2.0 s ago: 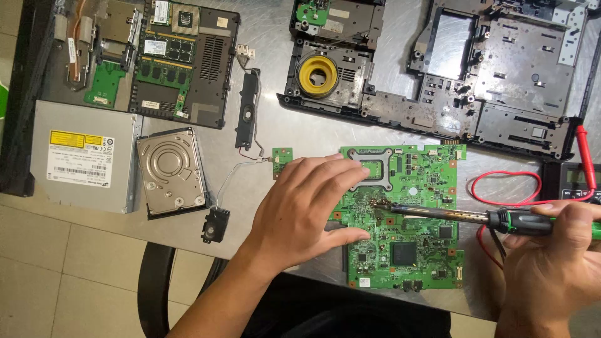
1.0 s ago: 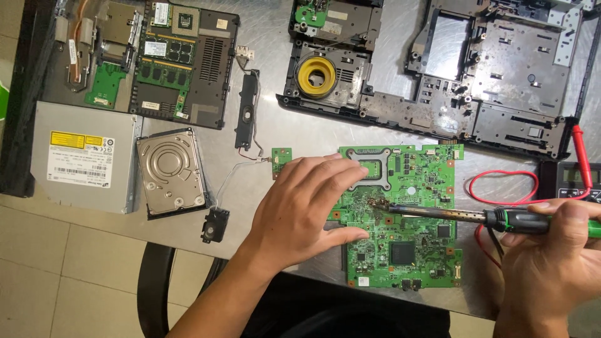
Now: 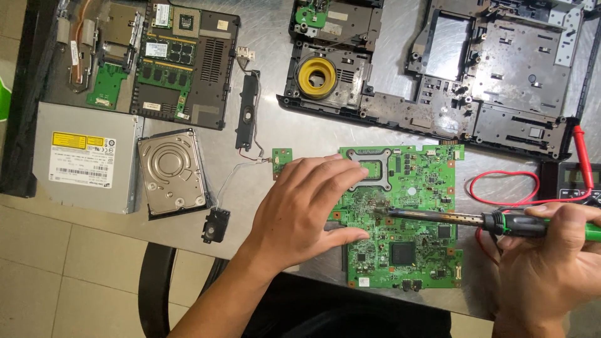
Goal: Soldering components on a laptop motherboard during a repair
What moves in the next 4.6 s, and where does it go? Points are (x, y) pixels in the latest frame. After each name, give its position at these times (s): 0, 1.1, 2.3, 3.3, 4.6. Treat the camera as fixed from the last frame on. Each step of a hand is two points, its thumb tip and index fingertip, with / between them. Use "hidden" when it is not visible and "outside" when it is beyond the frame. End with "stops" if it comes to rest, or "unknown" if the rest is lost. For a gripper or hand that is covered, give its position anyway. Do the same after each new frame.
right hand: (568, 206)/(543, 223) (577, 201)/(557, 218) (579, 204)/(551, 218) (575, 196)/(574, 207) (578, 200)/(568, 212)

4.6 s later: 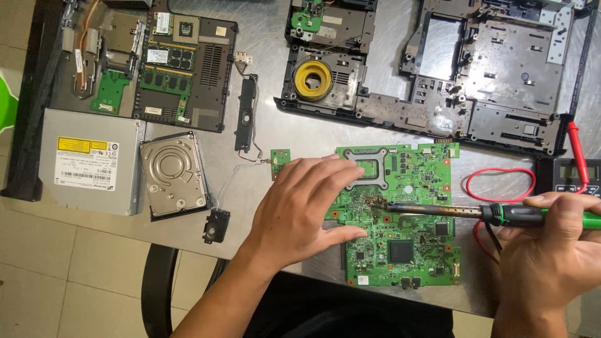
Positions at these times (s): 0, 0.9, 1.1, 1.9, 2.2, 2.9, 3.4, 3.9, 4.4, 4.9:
green and black soldering iron: (501, 214) (501, 202) (500, 197) (500, 200) (499, 199) (500, 199) (502, 201) (502, 199) (495, 198) (500, 198)
right hand: (572, 195)/(563, 208) (581, 184)/(551, 192) (581, 176)/(551, 182) (582, 182)/(548, 191) (577, 178)/(553, 184) (580, 177)/(552, 186) (581, 181)/(553, 190) (583, 178)/(554, 186) (570, 174)/(559, 184) (577, 176)/(550, 185)

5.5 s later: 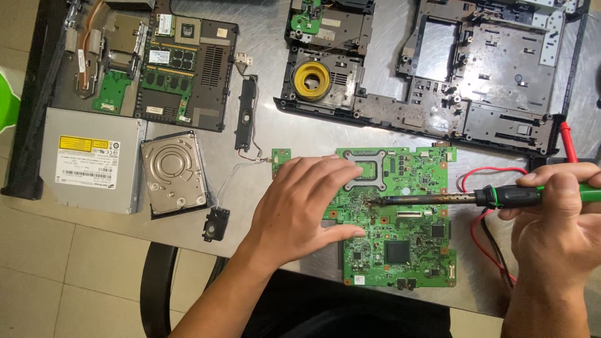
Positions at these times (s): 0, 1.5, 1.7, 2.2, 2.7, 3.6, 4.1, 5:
right hand: (567, 172)/(553, 182) (563, 173)/(542, 181) (566, 174)/(552, 178) (566, 172)/(554, 177) (575, 175)/(542, 185) (566, 175)/(546, 185) (565, 174)/(582, 181) (568, 172)/(553, 179)

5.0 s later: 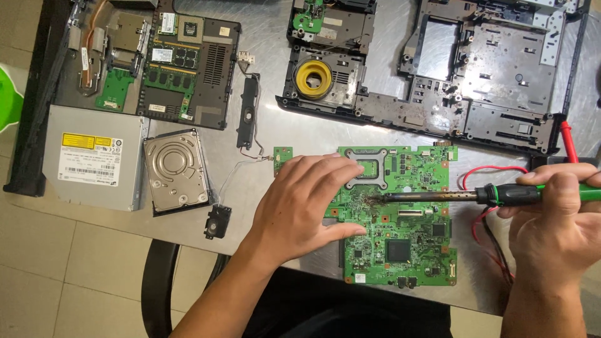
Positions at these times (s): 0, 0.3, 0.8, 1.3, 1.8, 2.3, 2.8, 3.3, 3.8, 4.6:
right hand: (567, 171)/(553, 178) (570, 172)/(548, 180) (568, 173)/(549, 184) (572, 173)/(548, 182) (572, 176)/(548, 183) (566, 174)/(575, 178) (571, 174)/(552, 181) (566, 170)/(579, 179) (565, 173)/(576, 174) (567, 172)/(571, 176)

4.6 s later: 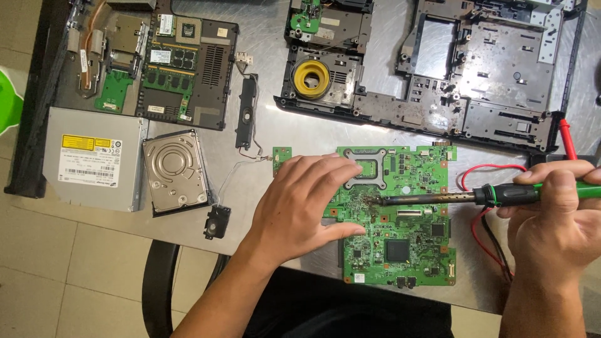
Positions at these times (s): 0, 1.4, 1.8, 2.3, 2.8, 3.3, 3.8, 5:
green and black soldering iron: (492, 195) (494, 195) (522, 203) (564, 226) (594, 264) outside outside (554, 206)
green laptop motherboard: (378, 208) (378, 208) (378, 208) (378, 208) (381, 211) (381, 223) (376, 227) (384, 212)
left hand: (366, 232)/(357, 168) (366, 233)/(357, 169) (364, 233)/(356, 168) (366, 233)/(360, 171) (380, 192)/(400, 145) (375, 218)/(402, 154) (345, 219)/(356, 146) (357, 156)/(392, 134)
right hand: (566, 170)/(570, 174) (568, 172)/(544, 179) outside/(566, 196) outside outside outside outside outside

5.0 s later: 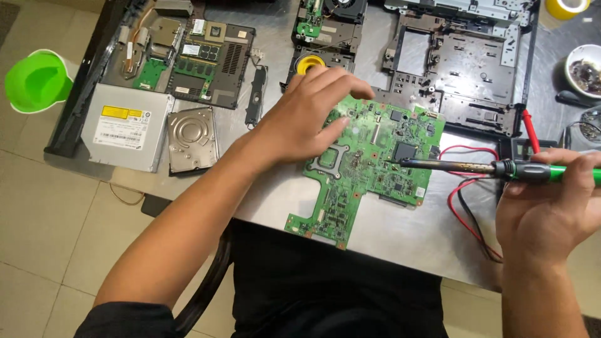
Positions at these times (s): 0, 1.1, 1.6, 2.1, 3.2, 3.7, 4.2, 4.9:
green and black soldering iron: (512, 170) (470, 181) (468, 187) (466, 185) (465, 183) (465, 186) (465, 186) (472, 185)
green laptop motherboard: (366, 167) (365, 152) stops
right hand: (593, 158)/(567, 163) (523, 166)/(506, 180) (522, 178)/(528, 182) (519, 176)/(525, 180) (522, 171)/(522, 175) (521, 176)/(525, 179) (520, 176)/(526, 180) (526, 172)/(503, 184)

